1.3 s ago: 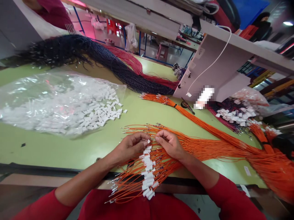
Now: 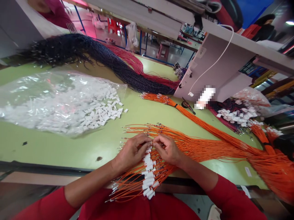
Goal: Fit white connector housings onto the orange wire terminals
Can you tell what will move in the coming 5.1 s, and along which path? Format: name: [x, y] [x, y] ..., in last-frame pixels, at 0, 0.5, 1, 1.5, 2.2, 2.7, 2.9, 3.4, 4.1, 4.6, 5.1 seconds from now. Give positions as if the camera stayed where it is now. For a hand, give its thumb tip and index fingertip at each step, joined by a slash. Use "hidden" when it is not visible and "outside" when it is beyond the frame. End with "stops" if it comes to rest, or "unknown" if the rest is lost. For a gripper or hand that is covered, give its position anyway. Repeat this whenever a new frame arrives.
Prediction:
white connector housing: [125, 111] [126, 111] [135, 119] [147, 134] [150, 138] [151, 139] [151, 138] [147, 143] stops
left hand: [150, 143]/[154, 145] [128, 115]/[129, 113] [137, 120]/[139, 118] [148, 132]/[149, 130] [152, 135]/[149, 138] [154, 137]/[150, 140] [153, 136]/[150, 139] [149, 152]/[148, 158] [143, 132]/[142, 136] [142, 132]/[142, 136] [141, 134]/[142, 136]
right hand: [153, 143]/[153, 147] [153, 140]/[153, 140] [153, 138]/[153, 139] [155, 137]/[156, 142] [156, 138]/[157, 143] [155, 139]/[156, 144] [155, 140]/[154, 145] [159, 136]/[158, 140] [156, 136]/[154, 137] [157, 133]/[155, 134] [153, 136]/[153, 133]

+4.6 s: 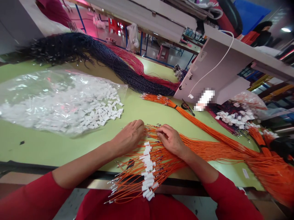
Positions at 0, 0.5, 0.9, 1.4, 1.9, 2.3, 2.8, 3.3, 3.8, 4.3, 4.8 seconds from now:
left hand: [142, 133]/[142, 136] [141, 135]/[142, 137] [142, 146]/[142, 150] [139, 137]/[139, 140] [139, 142]/[137, 148] [138, 138]/[139, 141] [140, 133]/[141, 136] [142, 131]/[142, 135] [151, 127]/[153, 129] [147, 139]/[149, 140] [152, 136]/[151, 141]
right hand: [157, 134]/[155, 134] [153, 137]/[153, 134] [154, 139]/[155, 141] [154, 136]/[156, 138] [154, 136]/[156, 135] [155, 137]/[156, 137] [156, 140]/[156, 140] [164, 133]/[167, 133] [160, 135]/[160, 140] [155, 134]/[158, 140] [156, 134]/[158, 137]

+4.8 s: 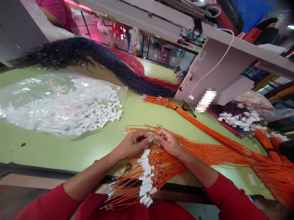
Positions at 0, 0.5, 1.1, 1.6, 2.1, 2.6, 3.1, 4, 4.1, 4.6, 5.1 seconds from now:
white connector housing: hidden hidden hidden hidden hidden hidden hidden [114, 130] [116, 129] [145, 139] [150, 142]
left hand: [151, 139]/[150, 144] [144, 133]/[146, 132] [120, 124]/[124, 121] [121, 121]/[123, 123] [148, 140]/[148, 141] [149, 142]/[149, 144] [150, 143]/[150, 147] [116, 133]/[116, 132] [117, 131]/[116, 133] [147, 140]/[144, 140] [152, 141]/[151, 143]
right hand: [155, 136]/[158, 140] [152, 141]/[157, 143] [152, 142]/[156, 143] [152, 142]/[155, 144] [154, 142]/[156, 143] [154, 142]/[156, 143] [152, 145]/[155, 146] [156, 139]/[155, 143] [155, 140]/[155, 143] [154, 141]/[156, 142] [155, 141]/[157, 146]

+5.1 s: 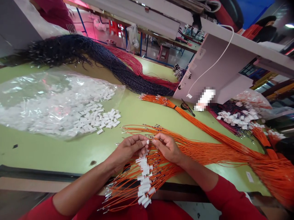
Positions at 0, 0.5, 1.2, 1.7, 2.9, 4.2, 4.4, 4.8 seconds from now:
left hand: [150, 141]/[149, 143] [151, 141]/[150, 144] [150, 142]/[147, 147] [125, 136]/[128, 130] [146, 143]/[146, 141] [148, 141]/[150, 143] [147, 141]/[150, 143] [147, 144]/[152, 144]
right hand: [153, 140]/[155, 145] [154, 143]/[152, 145] [152, 145]/[152, 149] [153, 140]/[151, 140] [151, 141]/[154, 140] [151, 145]/[151, 146] [152, 145]/[152, 147] [150, 147]/[151, 148]

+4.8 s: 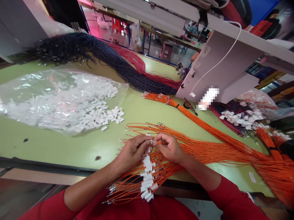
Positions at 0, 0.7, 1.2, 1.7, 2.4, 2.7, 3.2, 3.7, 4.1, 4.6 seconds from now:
white connector housing: hidden hidden hidden [114, 121] [146, 137] [148, 138] [149, 140] [150, 139] [150, 142] [149, 144]
left hand: [150, 141]/[155, 141] [119, 124]/[119, 123] [114, 121]/[114, 122] [114, 122]/[115, 123] [145, 137]/[145, 137] [147, 139]/[148, 139] [149, 140]/[150, 139] [150, 140]/[152, 140] [148, 142]/[152, 145] [148, 143]/[152, 146]
right hand: [153, 144]/[154, 146] [152, 140]/[153, 141] [152, 141]/[155, 142] [154, 139]/[153, 139] [153, 139]/[154, 140] [154, 139]/[155, 143] [156, 140]/[155, 142] [156, 143]/[154, 145] [153, 145]/[152, 148] [153, 145]/[152, 149]

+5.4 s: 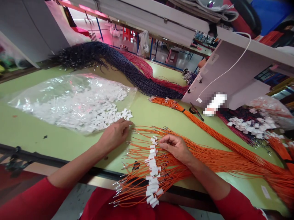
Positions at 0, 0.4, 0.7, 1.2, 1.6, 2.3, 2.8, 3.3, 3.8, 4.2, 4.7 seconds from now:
white connector housing: hidden [128, 124] [153, 140] [156, 143] [157, 144] [158, 146] [156, 148] [153, 147] hidden hidden hidden
white connector housing: hidden hidden [122, 128] [122, 128] [122, 128] [122, 128] [122, 128] [122, 127] [158, 140] [157, 141] [158, 144]
left hand: [128, 128]/[133, 125] [131, 124]/[130, 126] [152, 138]/[152, 135] [158, 145]/[159, 143] [158, 145]/[158, 143] [161, 148]/[159, 146] [158, 150]/[159, 150] [121, 129]/[123, 129] [160, 144]/[157, 140] [159, 144]/[157, 141] [159, 147]/[159, 146]
right hand: [159, 144]/[160, 144] [159, 144]/[162, 145] [161, 143]/[163, 145] [162, 142]/[164, 143] [162, 145]/[163, 145] [161, 146]/[162, 148] [164, 139]/[163, 140] [162, 141]/[164, 142] [163, 140]/[165, 143] [161, 142]/[164, 146] [160, 145]/[162, 149]

